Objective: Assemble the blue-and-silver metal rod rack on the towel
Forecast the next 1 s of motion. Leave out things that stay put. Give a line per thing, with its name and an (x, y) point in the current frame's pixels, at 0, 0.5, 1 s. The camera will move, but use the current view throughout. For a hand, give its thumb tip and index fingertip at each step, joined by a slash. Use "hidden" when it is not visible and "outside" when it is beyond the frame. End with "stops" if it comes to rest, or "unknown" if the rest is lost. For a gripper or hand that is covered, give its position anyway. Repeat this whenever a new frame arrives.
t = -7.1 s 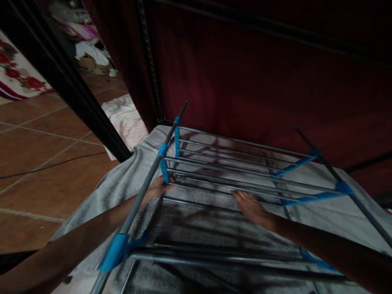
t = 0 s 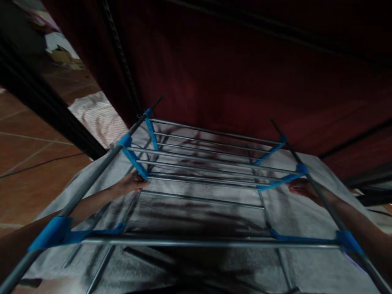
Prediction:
left hand: (151, 184)/(146, 179) (154, 175)/(150, 172) unknown
right hand: (296, 180)/(293, 185) (238, 205)/(224, 194) (202, 182)/(196, 181)

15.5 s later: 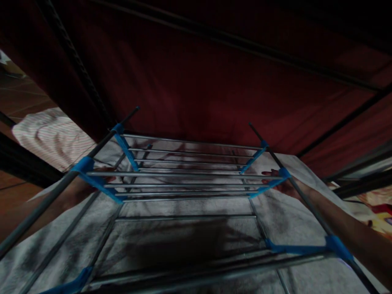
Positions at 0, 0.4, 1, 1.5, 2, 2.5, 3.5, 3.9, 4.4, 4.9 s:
blue-and-silver rod rack: hidden (189, 187) (198, 196) (196, 191) (192, 192) (191, 190) (197, 205) (193, 211) (190, 223) (188, 200)
silver metal rod: hidden hidden (212, 231) (212, 231) (212, 231) (212, 231) (212, 231) (212, 231) (217, 224) (185, 218)

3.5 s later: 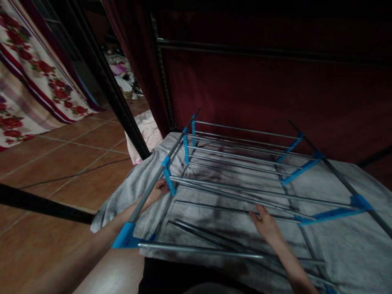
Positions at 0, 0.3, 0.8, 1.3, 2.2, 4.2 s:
blue-and-silver rod rack: (239, 181) (238, 182) (240, 183) (235, 172) (239, 177) hidden
silver metal rod: (257, 192) (257, 192) (257, 191) (230, 183) (255, 188) (228, 180)
left hand: (172, 188)/(172, 181) (158, 174)/(161, 171) (168, 161)/(172, 162) (169, 162)/(172, 165) (169, 162)/(175, 161) unknown
right hand: (252, 212)/(249, 206) (249, 225)/(240, 216) (219, 189)/(212, 181) (217, 186)/(212, 181) (218, 183)/(214, 179) (226, 184)/(230, 182)

